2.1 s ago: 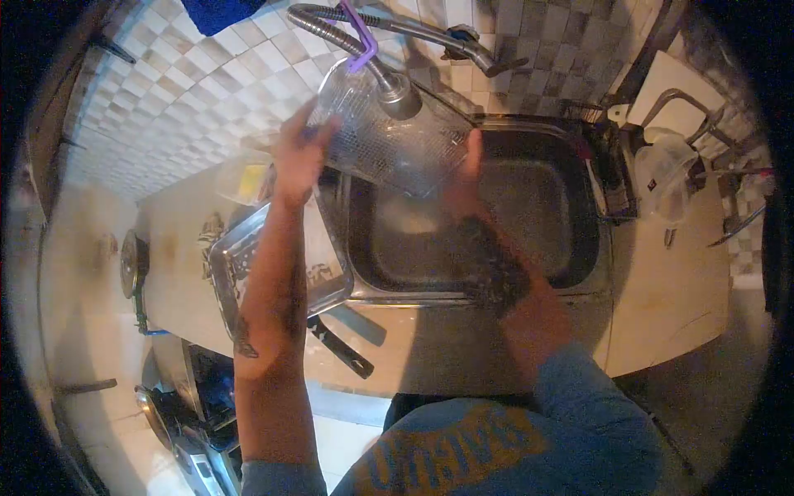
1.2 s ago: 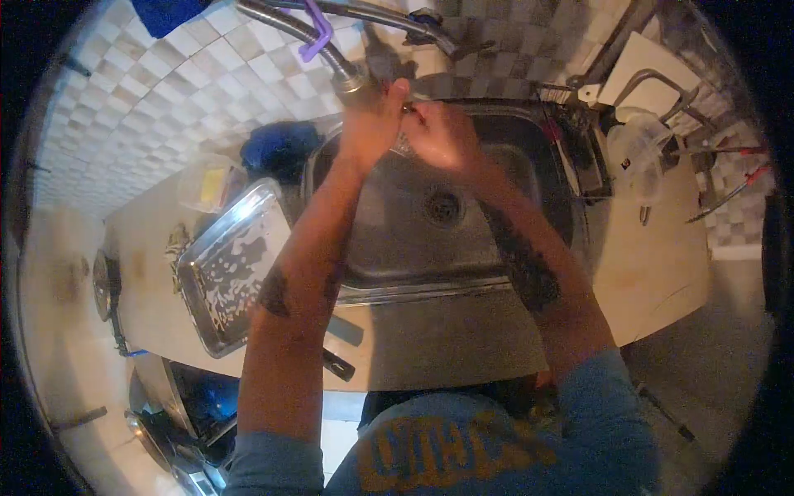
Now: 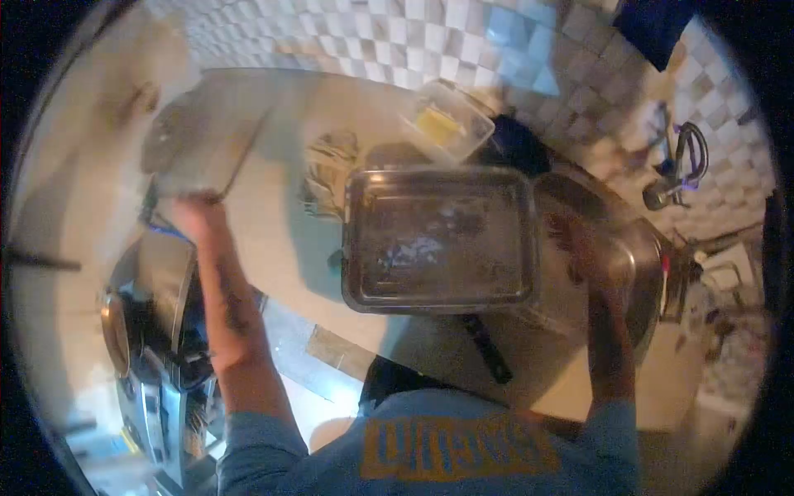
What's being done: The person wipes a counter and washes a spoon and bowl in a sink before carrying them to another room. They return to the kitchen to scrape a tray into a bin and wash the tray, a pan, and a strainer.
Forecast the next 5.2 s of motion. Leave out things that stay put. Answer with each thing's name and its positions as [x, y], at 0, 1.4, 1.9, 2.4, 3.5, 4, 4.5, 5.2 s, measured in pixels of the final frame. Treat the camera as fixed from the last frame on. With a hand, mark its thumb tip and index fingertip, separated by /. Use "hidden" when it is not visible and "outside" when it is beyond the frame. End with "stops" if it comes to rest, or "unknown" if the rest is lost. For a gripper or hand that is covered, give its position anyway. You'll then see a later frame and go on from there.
clear glass baking dish: [211, 139] [279, 147] stops
rectangular metal tray: [440, 239] [708, 297] [712, 283] [707, 302] [692, 284] [662, 290] [656, 266] [676, 272]
left hand: [207, 196]/[202, 197] [623, 199]/[623, 190] [597, 210]/[596, 202] [645, 220]/[641, 210] [577, 198]/[578, 190] [590, 233]/[584, 224] [602, 249]/[598, 215] [561, 230]/[562, 224]
right hand: [553, 229]/[556, 221] [665, 235]/[670, 224] [687, 256]/[694, 244] [657, 266]/[664, 244] [682, 295]/[694, 277] [645, 325]/[652, 317] [581, 265]/[580, 254] [657, 275]/[654, 264]

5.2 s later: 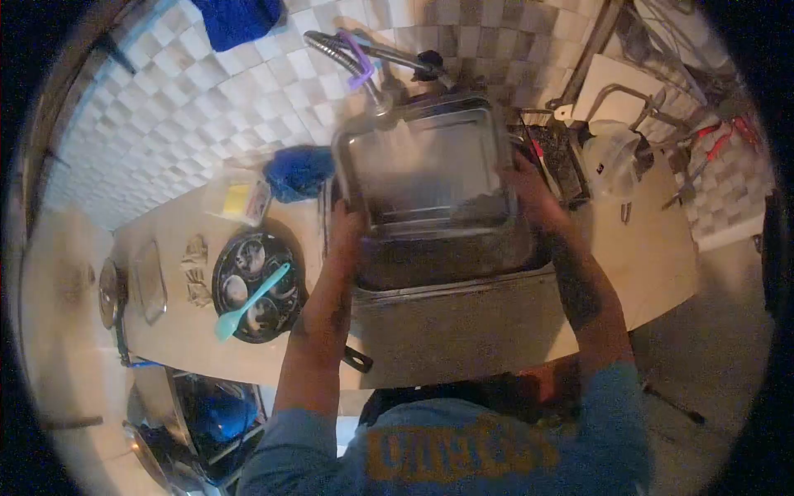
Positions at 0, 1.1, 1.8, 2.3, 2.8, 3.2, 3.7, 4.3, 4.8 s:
rectangular metal tray: [424, 167] [413, 224] [395, 195] [375, 179] [463, 192] [383, 197] [315, 219] [212, 271] [145, 277]
black four-cup frying pan: [258, 286] [258, 286] [258, 286] [258, 286] [258, 286] [258, 286] [258, 286] [258, 286] [227, 296]
teal plastic spoon: [249, 304] [249, 304] [249, 304] [249, 304] [249, 304] [249, 304] [249, 304] [227, 312] [214, 317]
left hand: [365, 207]/[366, 201] [460, 203]/[446, 183] [341, 178]/[333, 169] [324, 226]/[317, 216] [399, 178]/[391, 173] [325, 155]/[320, 150] [289, 254]/[283, 232] [155, 306]/[154, 309] [148, 318]/[141, 317]
right hand: [495, 173]/[489, 164] [471, 267]/[465, 265] [466, 207]/[463, 207] [454, 151]/[460, 137] [514, 202]/[529, 164] [463, 244]/[454, 229] [385, 181]/[383, 176] [373, 248]/[378, 223] [284, 344]/[298, 326]

